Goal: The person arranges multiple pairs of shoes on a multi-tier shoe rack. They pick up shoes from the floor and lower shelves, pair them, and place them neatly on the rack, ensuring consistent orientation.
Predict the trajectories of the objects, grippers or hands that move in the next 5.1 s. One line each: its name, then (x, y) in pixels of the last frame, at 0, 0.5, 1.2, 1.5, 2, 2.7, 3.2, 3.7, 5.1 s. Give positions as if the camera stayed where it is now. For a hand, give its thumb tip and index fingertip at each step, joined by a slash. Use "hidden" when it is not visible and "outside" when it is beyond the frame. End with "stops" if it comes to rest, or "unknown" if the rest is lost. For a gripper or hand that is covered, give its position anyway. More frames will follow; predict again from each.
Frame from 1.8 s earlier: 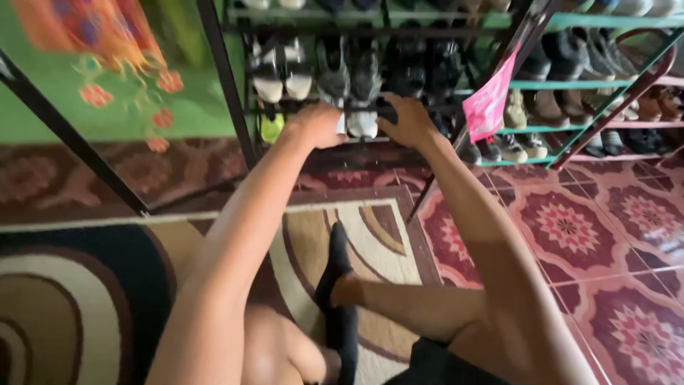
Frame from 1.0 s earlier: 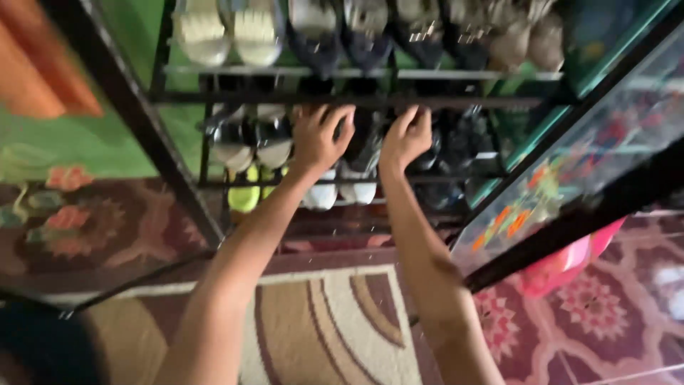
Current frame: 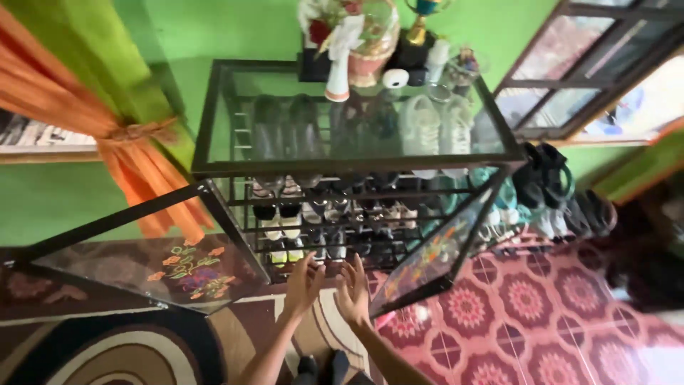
turquoise running shoe: hidden (500, 122) (500, 122) (500, 122) (500, 122) (500, 122) (500, 122) (500, 108) (495, 129)
left hand: (324, 267)/(319, 253) (347, 268)/(329, 239) (537, 319)/(525, 325) (578, 271)/(573, 270) (605, 216)/(590, 209) (605, 119)/(569, 110) (570, 97)/(530, 103) (559, 98)/(529, 106) (486, 161)/(465, 155)
right hand: (341, 277)/(359, 257) (376, 281)/(394, 238) (592, 300)/(588, 284) outside outside (665, 109)/(654, 102) (622, 75)/(604, 76) (615, 78)/(596, 81) (523, 148)/(518, 132)

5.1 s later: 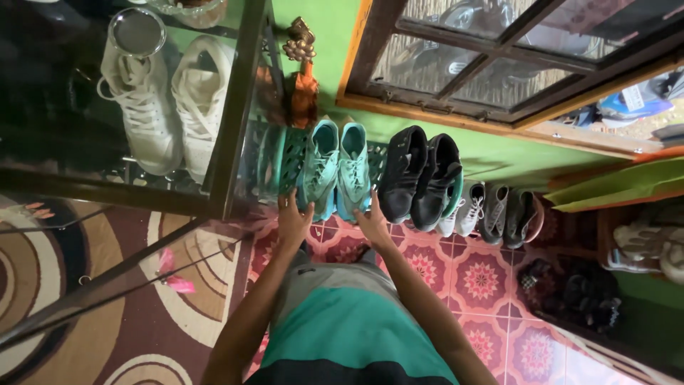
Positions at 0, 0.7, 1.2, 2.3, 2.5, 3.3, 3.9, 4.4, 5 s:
turquoise running shoe: (354, 171) (342, 170) (339, 173) (335, 170) stops
black sneaker: (402, 174) (402, 174) (402, 174) (395, 177) (382, 178) stops
black sneaker: (435, 182) (435, 182) (435, 182) (427, 186) (427, 187) (413, 187) (416, 188) (412, 186) (411, 182)
left hand: (312, 204)/(295, 187) (303, 208)/(286, 193) (293, 207)/(274, 197) (386, 215)/(378, 218) (375, 218)/(368, 222) (389, 223)/(380, 227) (386, 220)/(372, 222) (381, 220)/(370, 223) (385, 216)/(367, 219)
right hand: (352, 210)/(371, 187) (341, 216)/(359, 190) (331, 215)/(347, 202) (427, 219)/(422, 226) (416, 231)/(428, 216) (424, 223)/(423, 227) (426, 224)/(429, 228) (421, 225)/(425, 226) (424, 233)/(427, 224)

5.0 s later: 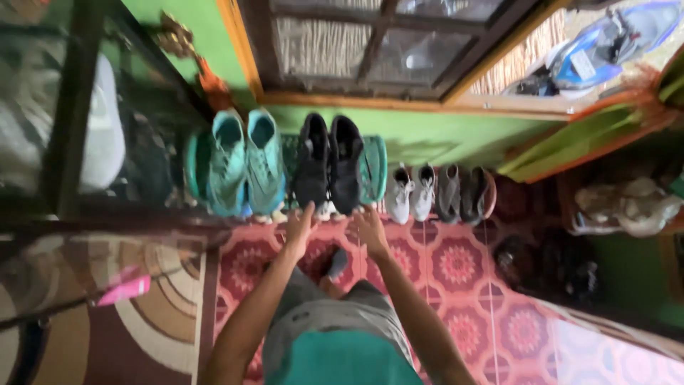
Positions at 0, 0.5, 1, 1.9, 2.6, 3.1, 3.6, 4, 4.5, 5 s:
white leather sneaker: hidden hidden hidden (328, 193) (329, 190) (333, 189) (336, 187) (340, 190) stops
left hand: (313, 198)/(302, 206) (319, 204)/(309, 204) (303, 209)/(298, 204) (316, 204)/(311, 195) (316, 203)/(312, 193) (315, 202)/(312, 193) (316, 205)/(310, 193) (318, 206)/(311, 195) (324, 211)/(319, 198) (257, 207)/(245, 202)
right hand: (354, 210)/(359, 202) (351, 219)/(355, 211) (328, 217)/(328, 211) (317, 214)/(333, 201) (316, 208)/(332, 204) (324, 206)/(332, 196) (325, 197)/(336, 190) (328, 198)/(338, 194) (329, 197)/(339, 193) (290, 214)/(291, 209)

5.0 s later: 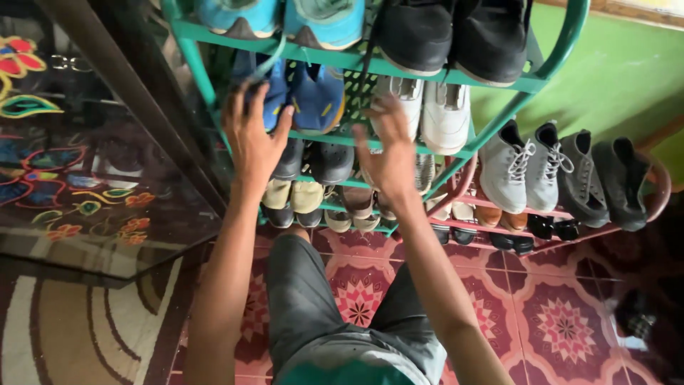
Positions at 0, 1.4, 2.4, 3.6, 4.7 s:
blue and yellow sneaker: (260, 91) (282, 96) stops
blue and yellow sneaker: (317, 98) (338, 102) (343, 103) stops
left hand: (289, 108)/(268, 85) (308, 115)/(291, 92) (308, 118)/(285, 95) (389, 181)/(367, 157) (382, 186)/(362, 166)
right hand: (355, 124)/(361, 110) (318, 141)/(335, 116) (325, 142)/(341, 117) (421, 183)/(410, 188) (422, 188)/(406, 197)

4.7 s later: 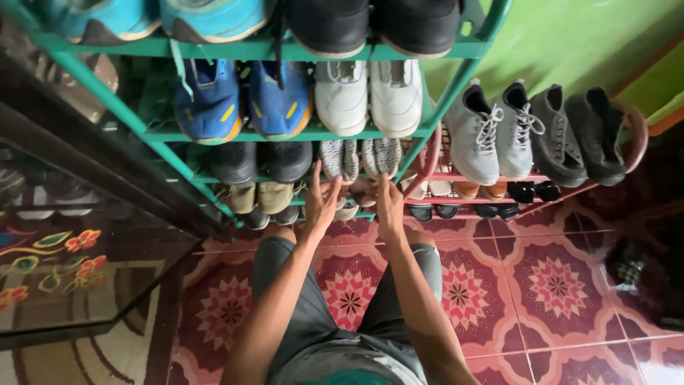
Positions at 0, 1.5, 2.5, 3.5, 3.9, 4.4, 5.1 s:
left hand: (343, 178)/(321, 159) (254, 173)/(208, 156) (253, 175)/(212, 160) (324, 226)/(310, 209) (341, 212)/(336, 201) (341, 211)/(334, 201) (339, 211)/(338, 195)
right hand: (386, 174)/(373, 185) (268, 188)/(268, 151) (268, 186)/(272, 151) (365, 209)/(378, 190) (369, 211)/(371, 195) (358, 210)/(367, 194) (368, 199)/(382, 186)

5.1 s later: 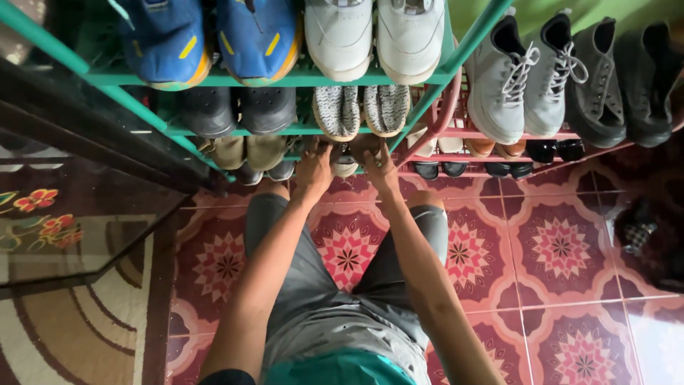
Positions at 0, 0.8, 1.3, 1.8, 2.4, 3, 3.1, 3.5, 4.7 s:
left hand: (333, 164)/(332, 146) (330, 162)/(326, 144) (331, 169)/(324, 152) (317, 169)/(312, 149) (323, 167)/(313, 150) (322, 166)/(312, 150) (321, 165)/(311, 150) (317, 166)/(309, 148) (330, 140)/(321, 135)
right hand: (365, 152)/(382, 137) (361, 153)/(377, 137) (367, 154)/(382, 141) (361, 156)/(377, 141) (365, 157)/(380, 142) (365, 174)/(374, 160) (364, 178)/(373, 160) (351, 178)/(365, 155) (381, 146)/(368, 149)

